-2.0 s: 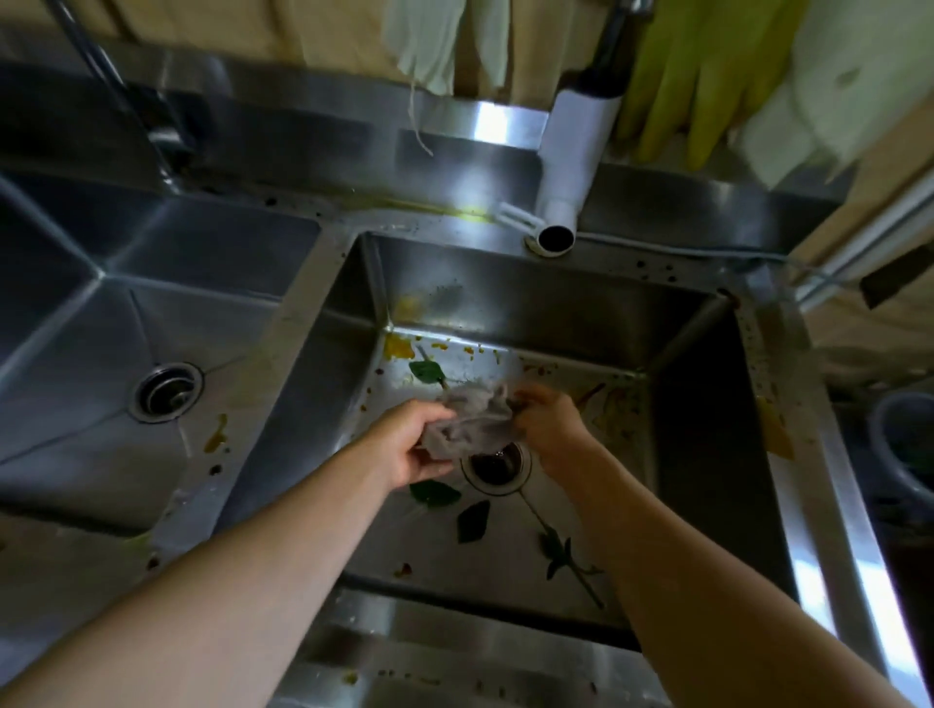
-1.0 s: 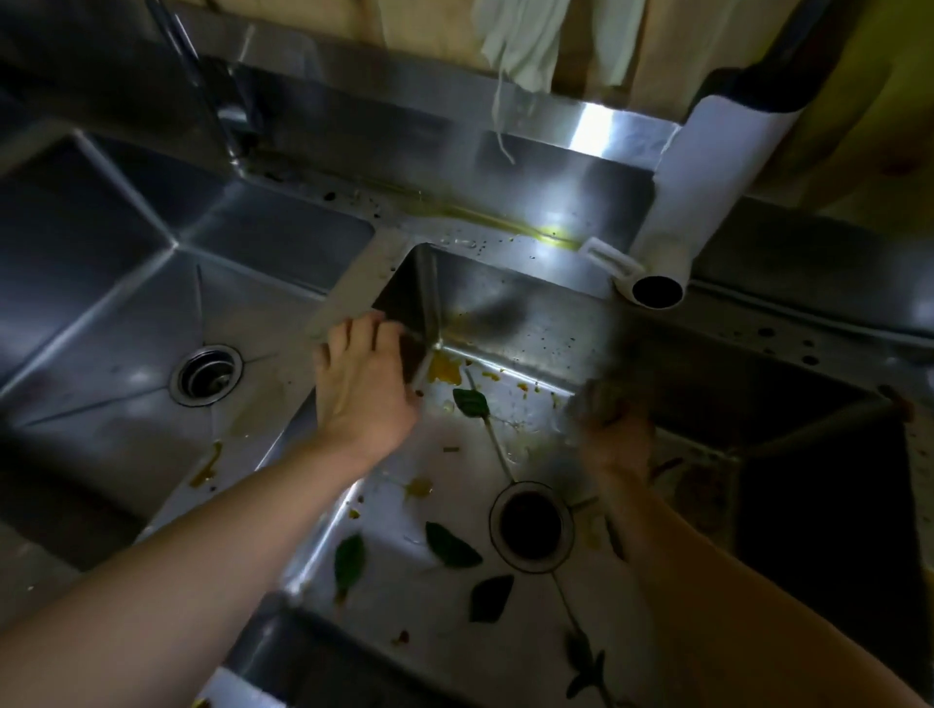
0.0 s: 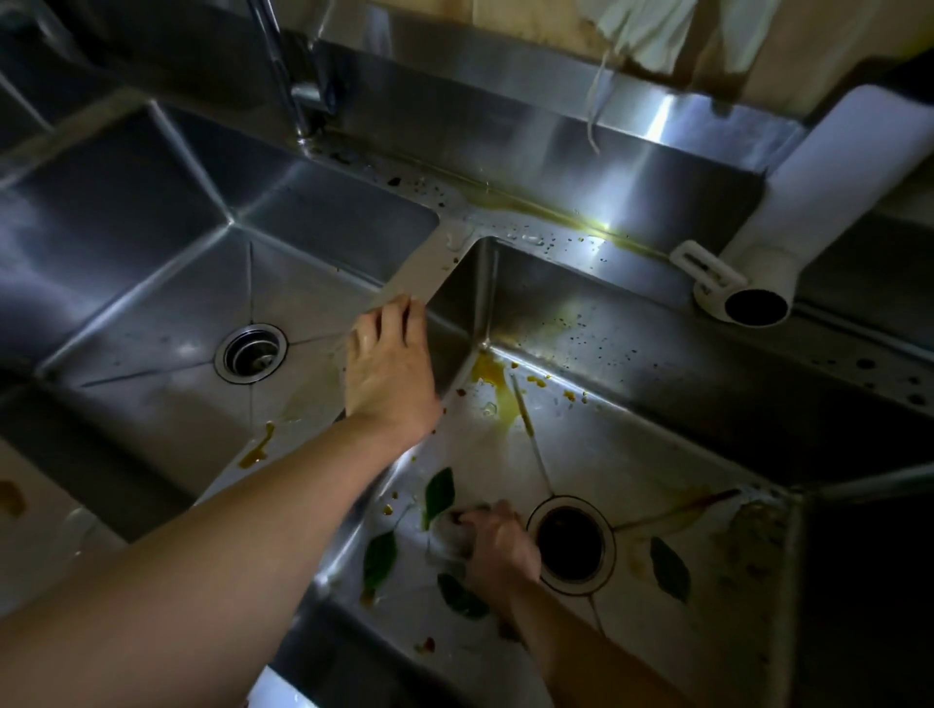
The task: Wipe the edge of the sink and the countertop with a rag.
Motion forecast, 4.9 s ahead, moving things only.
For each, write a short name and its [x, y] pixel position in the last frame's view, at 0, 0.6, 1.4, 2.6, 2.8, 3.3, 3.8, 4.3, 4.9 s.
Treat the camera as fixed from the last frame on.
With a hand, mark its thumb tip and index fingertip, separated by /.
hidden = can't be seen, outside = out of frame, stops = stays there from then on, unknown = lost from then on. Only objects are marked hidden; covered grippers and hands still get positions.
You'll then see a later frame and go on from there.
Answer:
grey rag: [454, 536] [543, 380] [420, 518] [386, 496] [383, 589] [548, 402] [428, 590] [357, 553] outside
bunch of green vegetable leaves: [455, 587] [432, 527] [412, 582] [419, 612] [415, 637] [453, 614] [431, 644] [442, 642] [542, 649]
left hand: [426, 395]/[414, 297] [402, 348]/[404, 291] [400, 352]/[405, 292] [363, 394]/[350, 328] [368, 396]/[352, 325] [347, 407]/[326, 354] [350, 414]/[319, 343] [304, 459]/[257, 417] [302, 464]/[250, 425]
right hand: [468, 535]/[468, 507] [534, 402]/[560, 374] [420, 539]/[409, 513] [390, 519]/[380, 499] [391, 596]/[379, 577] [552, 423]/[549, 387] [440, 606]/[415, 576] [359, 580]/[349, 548] [506, 707]/[493, 702]

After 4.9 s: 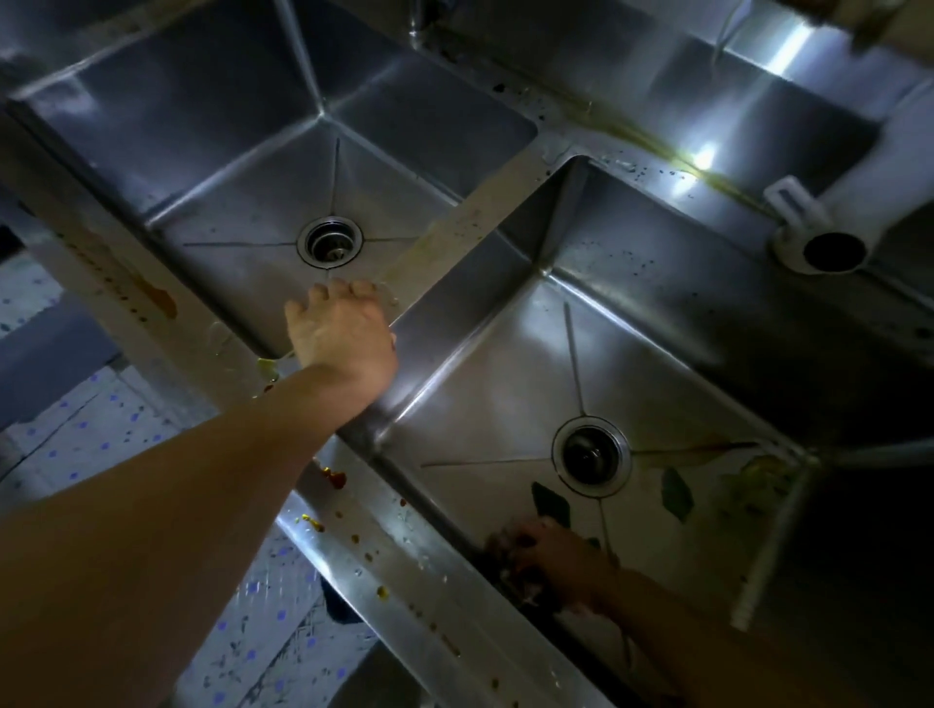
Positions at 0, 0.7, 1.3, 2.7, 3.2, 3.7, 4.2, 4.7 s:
grey rag: [517, 566] [511, 436] [606, 541] [627, 522] [656, 357] [712, 411] [753, 461] [648, 604]
bunch of green vegetable leaves: [549, 533] [545, 525] [621, 619] [619, 608] [619, 608] [619, 608] [619, 608] [594, 609]
left hand: [389, 326]/[351, 286] [486, 412]/[497, 387] [497, 458]/[525, 442] [541, 413]/[562, 390] [573, 405]/[600, 375] [576, 403]/[600, 376] [573, 402]/[601, 369] [574, 429]/[595, 409]
right hand: [513, 564]/[502, 560] [518, 459]/[505, 435] [637, 552]/[616, 532] [630, 538]/[617, 505] [663, 359]/[661, 338] [716, 426]/[720, 397] [761, 468]/[756, 463] [670, 614]/[670, 558]

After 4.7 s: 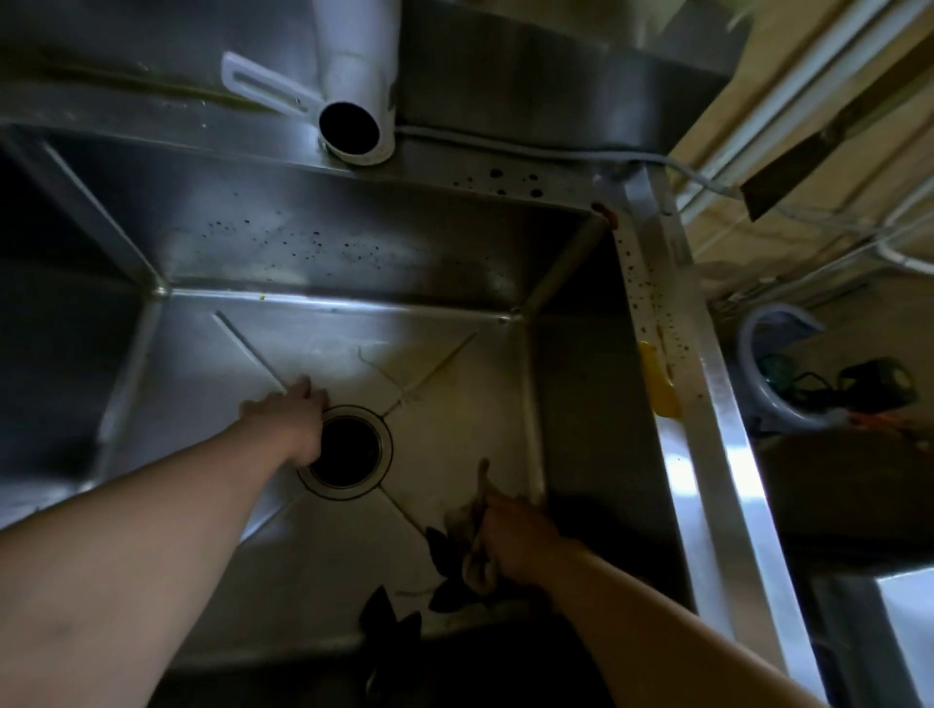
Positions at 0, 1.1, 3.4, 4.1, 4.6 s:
grey rag: [474, 537] [413, 480] [503, 495] [468, 582] [449, 588]
bunch of green vegetable leaves: [438, 584] [449, 585] [454, 603] [413, 629] [358, 618]
left hand: [308, 440]/[323, 401] [308, 439]/[321, 383] [399, 502]/[440, 444] [394, 501]/[438, 443] [354, 506]/[401, 454]
right hand: [492, 532]/[470, 481] [417, 485]/[411, 458] [513, 495]/[513, 476] [473, 598]/[479, 578] [462, 575]/[461, 575]

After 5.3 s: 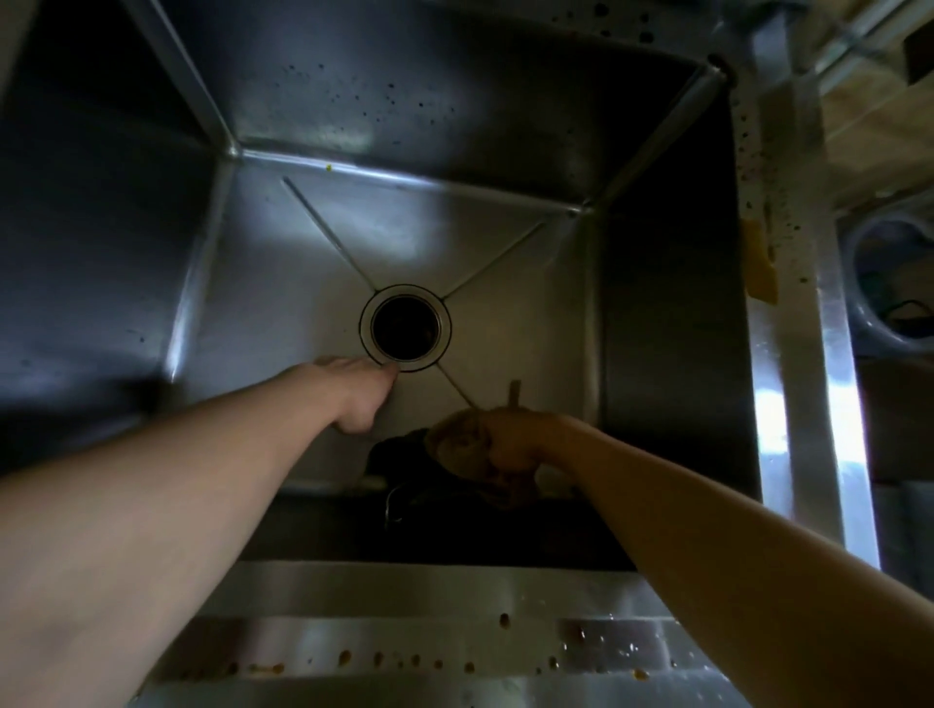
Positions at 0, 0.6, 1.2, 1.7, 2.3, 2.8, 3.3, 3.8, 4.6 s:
grey rag: [473, 445] [520, 385] stops
bunch of green vegetable leaves: [407, 470] [421, 462] [420, 463] [407, 482] [446, 462] [506, 377] [515, 348] [353, 364] outside
left hand: [360, 409]/[393, 367] [392, 437]/[426, 402] [346, 432]/[383, 397] [314, 439]/[344, 401] [337, 440]/[359, 396] [370, 437]/[388, 385] [364, 442]/[374, 385] [124, 558]/[128, 443] outside
right hand: [489, 453]/[476, 442] [535, 391]/[530, 365] [473, 458]/[430, 396] [390, 491]/[367, 459] [449, 456]/[421, 450] [510, 369]/[499, 366] [527, 364]/[509, 337] [378, 398]/[343, 364] outside

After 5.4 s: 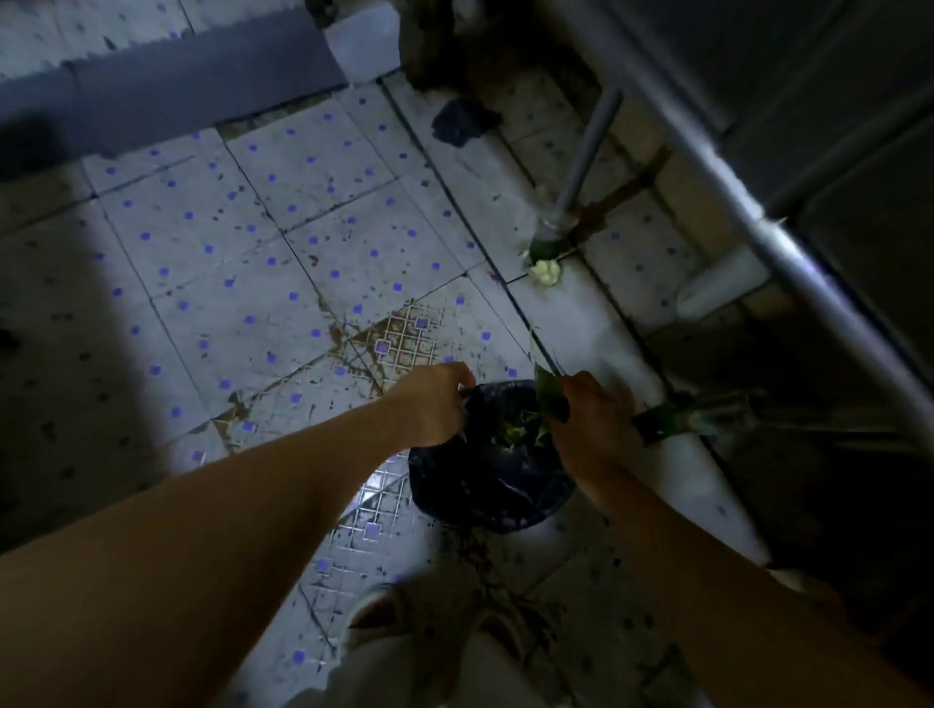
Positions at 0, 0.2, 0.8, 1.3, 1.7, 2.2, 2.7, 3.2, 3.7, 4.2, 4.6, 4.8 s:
bunch of green vegetable leaves: [549, 400] [527, 414] [514, 446] [549, 457] [549, 457] [549, 457] hidden hidden hidden hidden hidden hidden
left hand: [463, 410]/[470, 385] [466, 415]/[476, 397] [472, 423]/[481, 403] [477, 417]/[491, 382] [546, 205]/[565, 121] unknown
right hand: [561, 413]/[557, 402] [537, 422]/[535, 399] [526, 470]/[518, 419] [563, 466]/[580, 392] [768, 432]/[773, 227] unknown

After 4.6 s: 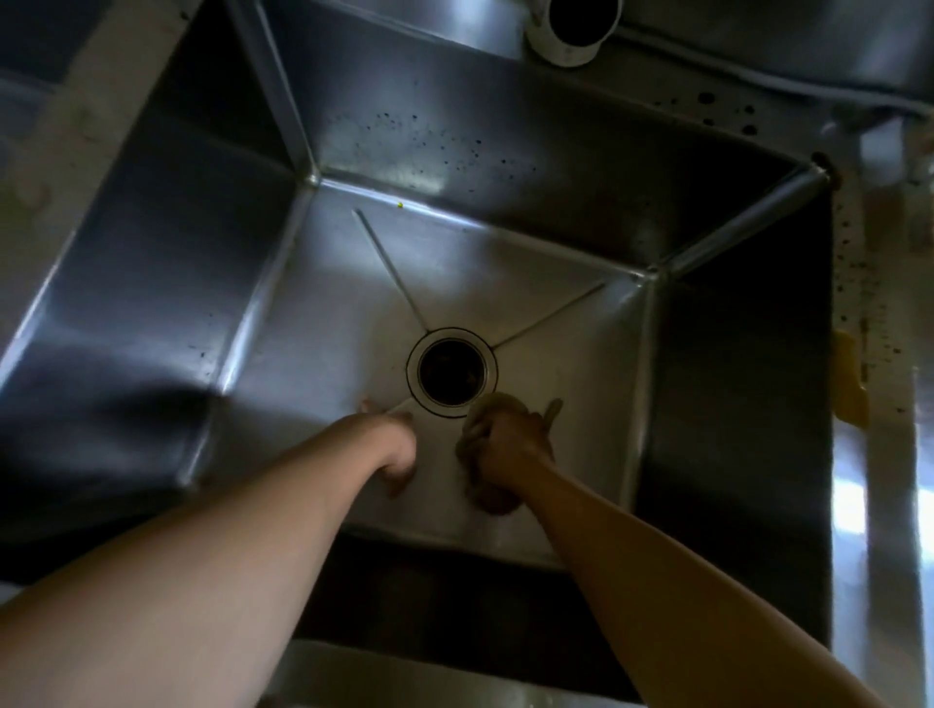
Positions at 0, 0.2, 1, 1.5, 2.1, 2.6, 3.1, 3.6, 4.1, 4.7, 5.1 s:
grey rag: [490, 450] [465, 405] [466, 480] [604, 418] [516, 366] [446, 325] [483, 353] [499, 343] [516, 327] [567, 231] [651, 88]
left hand: [396, 478]/[399, 427] [399, 478]/[393, 403] [365, 448]/[376, 389] [392, 390]/[404, 346] [390, 338]/[414, 289] [363, 353]/[378, 323] [410, 346]/[403, 293] [425, 296]/[448, 260] [379, 320]/[408, 299] [436, 345]/[381, 216] [516, 218]/[547, 167]
right hand: [481, 447]/[485, 428] [458, 392]/[474, 384] [461, 467]/[470, 447] [591, 420]/[637, 398] unknown

